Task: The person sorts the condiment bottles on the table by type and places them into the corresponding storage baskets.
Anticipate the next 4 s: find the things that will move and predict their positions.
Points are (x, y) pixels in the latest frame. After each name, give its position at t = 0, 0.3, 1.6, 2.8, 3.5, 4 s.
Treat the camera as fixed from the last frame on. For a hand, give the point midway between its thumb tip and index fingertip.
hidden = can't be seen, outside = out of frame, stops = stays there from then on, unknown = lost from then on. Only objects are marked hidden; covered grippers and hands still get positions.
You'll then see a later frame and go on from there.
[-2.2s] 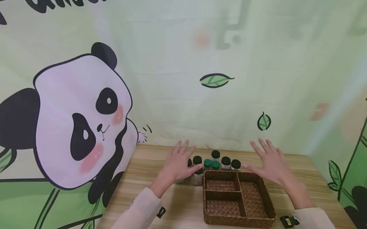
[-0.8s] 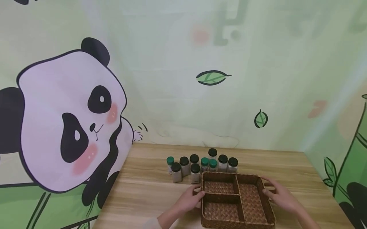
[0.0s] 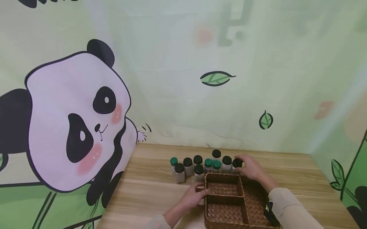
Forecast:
black-lidded spice jar: (236, 167) (236, 166) (252, 181) (248, 188) stops
right hand: (229, 159) (229, 160) (244, 172) (239, 178) (237, 172) (225, 158)

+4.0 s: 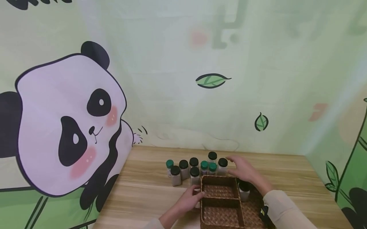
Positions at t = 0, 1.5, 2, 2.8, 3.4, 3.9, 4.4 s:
black-lidded spice jar: (222, 167) (233, 165) (248, 165) (257, 187) (255, 192) stops
right hand: (221, 159) (226, 156) (240, 157) (247, 179) (245, 182) stops

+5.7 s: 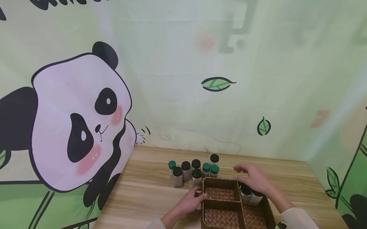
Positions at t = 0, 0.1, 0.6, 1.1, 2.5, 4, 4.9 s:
green-capped spice bottle: (214, 171) (214, 171) (214, 171) (214, 171) (232, 184) (233, 189) (232, 193)
right hand: (227, 168) (223, 165) (210, 164) (210, 165) (226, 173) (226, 180) (212, 164)

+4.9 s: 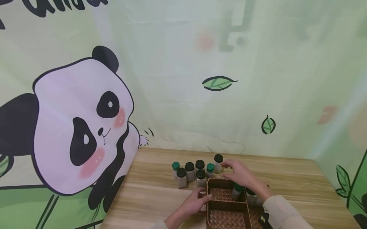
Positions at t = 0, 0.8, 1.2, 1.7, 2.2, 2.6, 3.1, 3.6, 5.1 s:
green-capped spice bottle: (210, 170) (210, 171) (211, 171) (221, 167) (228, 180) (228, 187) stops
right hand: (216, 165) (204, 164) (206, 164) (216, 159) (221, 172) (221, 178) (221, 180) (221, 181) (219, 175)

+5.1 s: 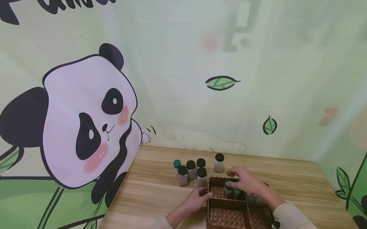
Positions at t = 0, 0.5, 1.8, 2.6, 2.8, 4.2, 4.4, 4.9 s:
black-lidded spice jar: (219, 162) (219, 162) (219, 164) (229, 164) (234, 161) (257, 202) (255, 202) (254, 205)
right hand: (220, 174) (218, 158) (212, 157) (223, 155) (228, 152) (248, 192) (245, 193) (243, 196)

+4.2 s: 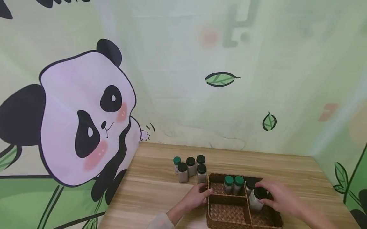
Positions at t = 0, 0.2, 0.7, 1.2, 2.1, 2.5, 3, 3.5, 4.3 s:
right hand: (248, 188) (244, 189) (243, 192) (243, 192) (229, 176) (228, 175) (237, 172) (257, 172) (261, 181)

